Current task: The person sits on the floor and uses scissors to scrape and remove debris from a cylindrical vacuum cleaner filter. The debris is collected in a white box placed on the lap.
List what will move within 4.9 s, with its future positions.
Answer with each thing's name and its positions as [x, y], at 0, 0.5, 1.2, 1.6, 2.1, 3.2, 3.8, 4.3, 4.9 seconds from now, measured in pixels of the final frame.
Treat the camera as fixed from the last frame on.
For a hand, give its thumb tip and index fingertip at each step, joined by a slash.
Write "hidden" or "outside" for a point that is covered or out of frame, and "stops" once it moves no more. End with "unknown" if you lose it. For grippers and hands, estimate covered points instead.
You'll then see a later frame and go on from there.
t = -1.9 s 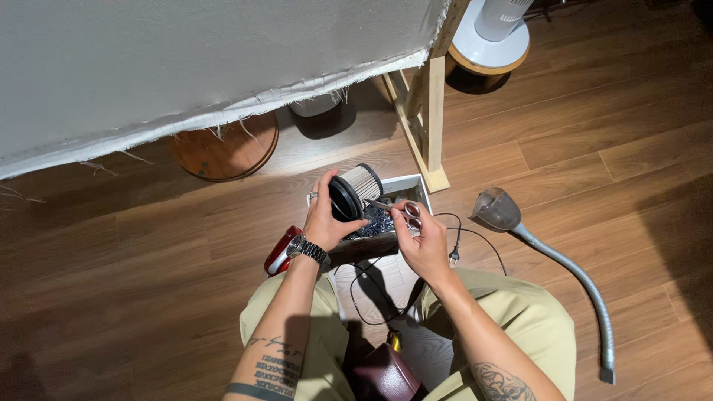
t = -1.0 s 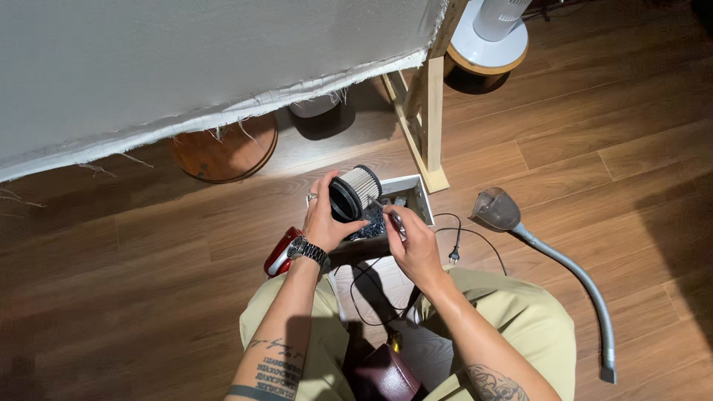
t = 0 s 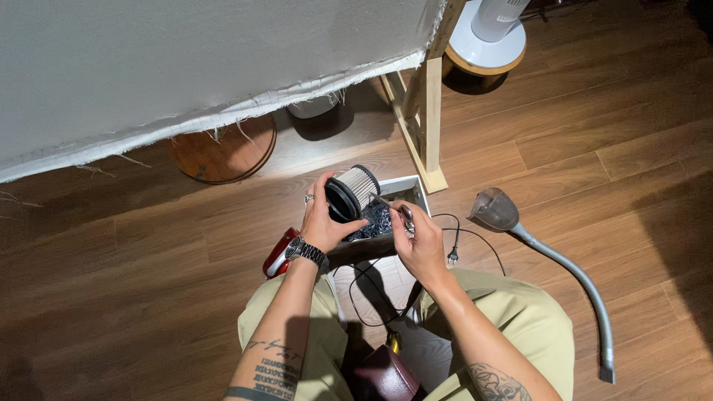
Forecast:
small metal scissors: [396, 208] [391, 214] [393, 212] [397, 207] [401, 204] [400, 205] [405, 206] [414, 202] [407, 201]
right hand: [393, 213]/[392, 208] [385, 217]/[383, 212] [388, 215]/[386, 212] [394, 210]/[392, 207] [399, 209]/[398, 205] [398, 209]/[396, 206] [403, 206]/[401, 204] [413, 202]/[411, 200] [404, 204]/[404, 201]

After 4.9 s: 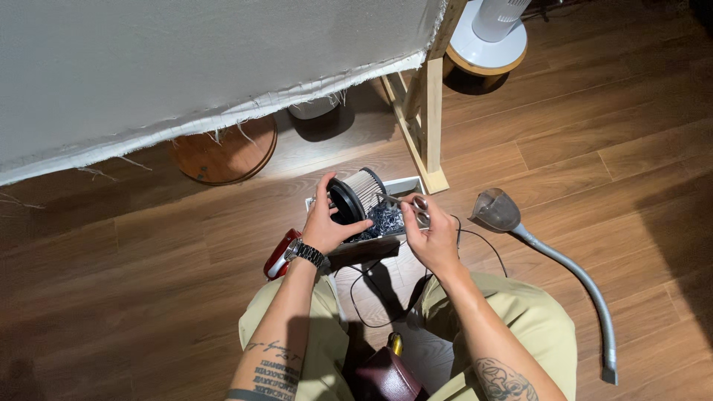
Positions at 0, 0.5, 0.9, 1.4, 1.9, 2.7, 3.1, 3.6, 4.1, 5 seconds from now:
small metal scissors: [408, 203] [430, 195] [390, 192] [382, 199] [402, 207] [408, 196] [406, 204] [389, 214] [384, 214] [381, 219]
left hand: [372, 227]/[334, 174] [370, 223]/[330, 171] [367, 222]/[329, 170] [366, 222]/[327, 172] [366, 214]/[324, 175] [362, 220]/[330, 180] [364, 219]/[328, 178] [365, 221]/[330, 177] [366, 220]/[326, 174] [362, 215]/[326, 178]
right hand: [405, 206]/[405, 202] [424, 184]/[418, 190] [370, 201]/[374, 189] [368, 199]/[367, 192] [391, 209]/[393, 212] [382, 199]/[384, 193] [385, 205]/[385, 192] [380, 207]/[376, 200] [368, 209]/[370, 199] [371, 209]/[371, 204]

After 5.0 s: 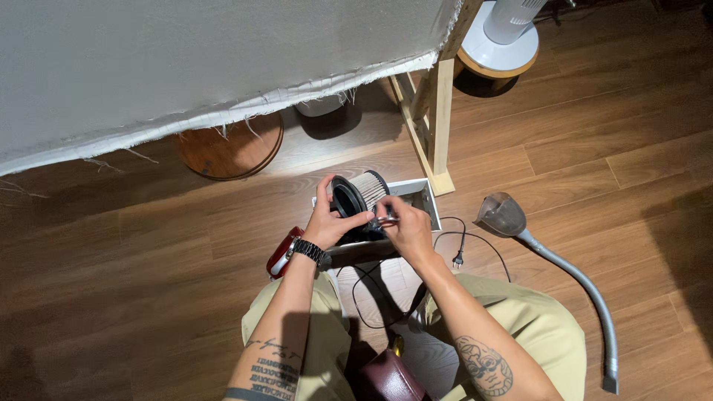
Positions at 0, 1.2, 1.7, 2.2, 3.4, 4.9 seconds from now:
cylindrical pleated vacuum filter: [359, 195] [358, 197] [357, 196] [359, 196] [364, 207] [368, 208]
small metal scissors: [387, 219] [391, 220] [405, 211] [419, 205] [433, 225] [410, 220]
left hand: [369, 215]/[333, 177] [362, 193]/[335, 189] [362, 196]/[328, 181] [375, 229]/[347, 170] [378, 241]/[346, 185] [381, 239]/[345, 188]
right hand: [378, 210]/[378, 205] [373, 208]/[372, 201] [390, 208]/[391, 199] [401, 201]/[398, 207] [424, 221]/[415, 215] [403, 220]/[398, 217]

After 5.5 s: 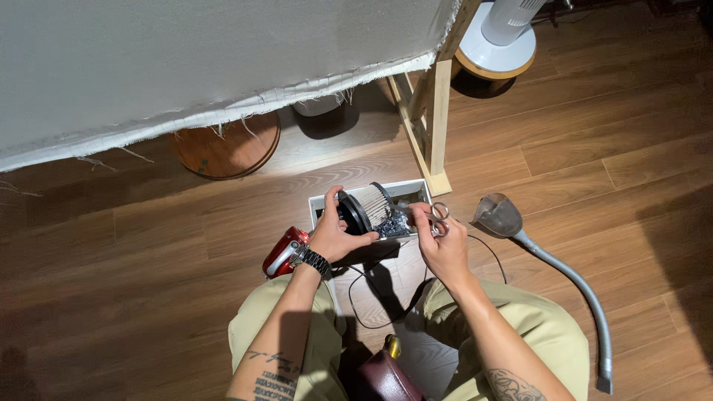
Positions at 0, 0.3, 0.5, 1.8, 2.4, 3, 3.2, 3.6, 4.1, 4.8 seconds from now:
small metal scissors: [423, 215] [420, 215] [414, 219] [408, 223] [421, 217] [415, 216] [418, 212] [415, 215] [412, 218] [419, 214]
right hand: [415, 212]/[413, 208] [409, 213]/[407, 210] [403, 217]/[398, 214] [398, 219]/[395, 218] [414, 211]/[408, 208] [407, 213]/[403, 211] [411, 209]/[405, 206] [408, 212]/[403, 211] [403, 214]/[399, 213] [412, 210]/[405, 207]

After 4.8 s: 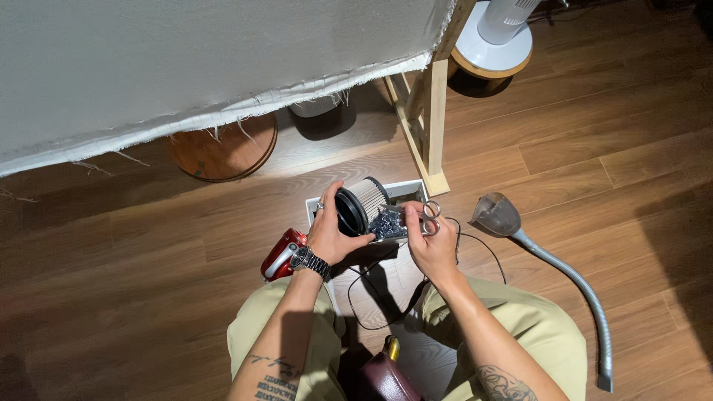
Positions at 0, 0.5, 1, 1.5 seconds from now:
small metal scissors: [417, 214] [406, 195] [396, 199] [409, 201]
right hand: [409, 209]/[402, 207] [395, 198]/[394, 199] [384, 208]/[382, 199] [391, 207]/[398, 216]

